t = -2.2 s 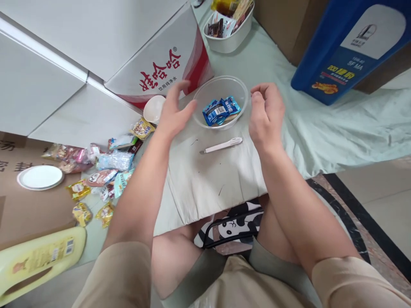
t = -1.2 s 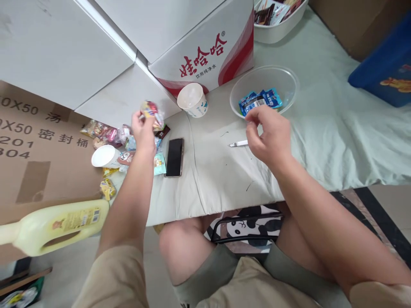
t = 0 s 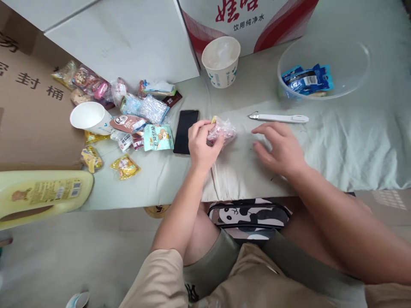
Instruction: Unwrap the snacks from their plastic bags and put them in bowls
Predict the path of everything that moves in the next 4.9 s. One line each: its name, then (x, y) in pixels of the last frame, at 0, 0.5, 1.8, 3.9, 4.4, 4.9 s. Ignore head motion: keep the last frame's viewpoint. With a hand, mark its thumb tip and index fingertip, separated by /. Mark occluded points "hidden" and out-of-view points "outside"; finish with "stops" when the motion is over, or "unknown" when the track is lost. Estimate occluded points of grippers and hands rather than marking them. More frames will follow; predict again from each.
yellow snack packet with black stripe: (220, 131) (214, 144) (228, 151) (212, 60) (221, 69) (221, 69)
red snack packet: hidden (213, 151) (228, 154) hidden (215, 74) (215, 74)
clear plastic wrap: (225, 131) (237, 150) (215, 147) (207, 152) (212, 165) (225, 148)
left hand: (222, 136)/(219, 130) (194, 145)/(194, 132) (210, 157)/(210, 159) (186, 131)/(183, 134) (179, 136)/(191, 146) (182, 139)/(179, 142)
right hand: (255, 143)/(249, 134) (272, 136)/(266, 131) (244, 159)/(237, 158) (200, 65)/(209, 57) (229, 153)/(236, 119) (270, 141)/(266, 142)

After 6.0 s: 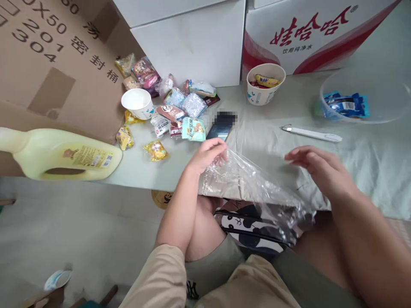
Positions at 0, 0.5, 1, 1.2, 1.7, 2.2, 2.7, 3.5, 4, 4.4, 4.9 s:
clear plastic wrap: (260, 188) (260, 178) (256, 156) (253, 156) (249, 156) (248, 167) (250, 175) (265, 168) (328, 134) (286, 129) (328, 136)
left hand: (229, 146)/(226, 151) (230, 136)/(247, 143) (235, 137)/(244, 140) (257, 160)/(256, 152) (240, 156)/(242, 156) (244, 155)/(237, 146) (247, 156)/(243, 143) (250, 161)/(249, 155) (249, 160)/(247, 156) (255, 161)/(252, 157) (250, 159)/(249, 155)
right hand: (304, 156)/(290, 161) (258, 167)/(261, 174) (272, 155)/(267, 151) (273, 156)/(267, 149) (278, 163)/(276, 168) (265, 163)/(269, 151) (265, 164)/(267, 168) (280, 153)/(282, 156) (362, 139)/(362, 148) (296, 151)/(288, 148) (349, 131)/(354, 133)

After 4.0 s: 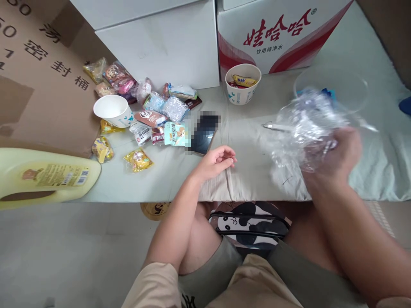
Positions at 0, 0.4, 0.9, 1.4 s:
clear plastic wrap: (305, 130) (267, 128) (305, 131) (254, 148)
left hand: (235, 162)/(234, 158) (241, 162)/(238, 158) (236, 161)/(235, 157) (246, 157)/(242, 146)
right hand: (334, 132)/(335, 140) (279, 149)/(272, 146) (323, 126)/(327, 127) (265, 146)/(265, 150)

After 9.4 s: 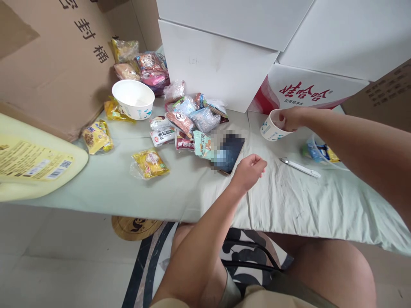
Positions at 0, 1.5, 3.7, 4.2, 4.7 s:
mint green snack packet: (204, 145) (204, 145) (204, 149) (304, 133) (313, 182)
clear plastic wrap: hidden hidden hidden (300, 129) (310, 180)
wrapped brown and white snack packet: (180, 122) (180, 122) (195, 134) (275, 130) (279, 176)
left hand: (264, 163)/(263, 167) (268, 164)/(265, 168) (267, 175)/(268, 164) (263, 180)/(258, 185) (274, 176)/(265, 182)
right hand: (283, 128)/(281, 123) (225, 118)/(221, 109) (207, 162)/(199, 142) (315, 137)/(292, 132) (332, 190)/(297, 178)

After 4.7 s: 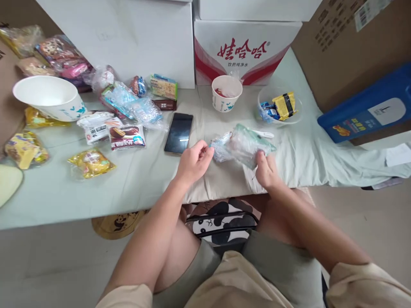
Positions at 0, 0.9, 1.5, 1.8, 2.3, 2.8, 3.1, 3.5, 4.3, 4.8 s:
white utility knife: (265, 134) (247, 129) (245, 138) (248, 134) (249, 172) (282, 174) (291, 153) stops
mint green snack packet: (249, 145) (222, 170) (227, 171) (227, 170) (228, 168) (230, 168) (223, 172) (222, 167) (229, 165) (232, 166)
clear plastic wrap: (247, 144) (227, 173) (231, 175) (230, 174) (230, 174) (229, 173) (223, 175) (221, 169) (221, 169) (217, 172)
left hand: (211, 148)/(206, 157) (226, 181)/(218, 170) (229, 181)/(221, 165) (229, 179)/(220, 157) (225, 180)/(220, 160) (226, 178)/(222, 165) (208, 169)/(207, 166) (215, 169)/(208, 170) (200, 167)/(199, 160) (192, 163)/(199, 166)
right hand: (259, 148)/(241, 145) (259, 148)/(258, 134) (260, 148)/(256, 143) (265, 144)/(259, 140) (271, 184)/(259, 179) (299, 185)/(288, 177) (252, 184)/(250, 167) (244, 175)/(234, 171) (274, 167)/(268, 156) (252, 189)/(246, 187)

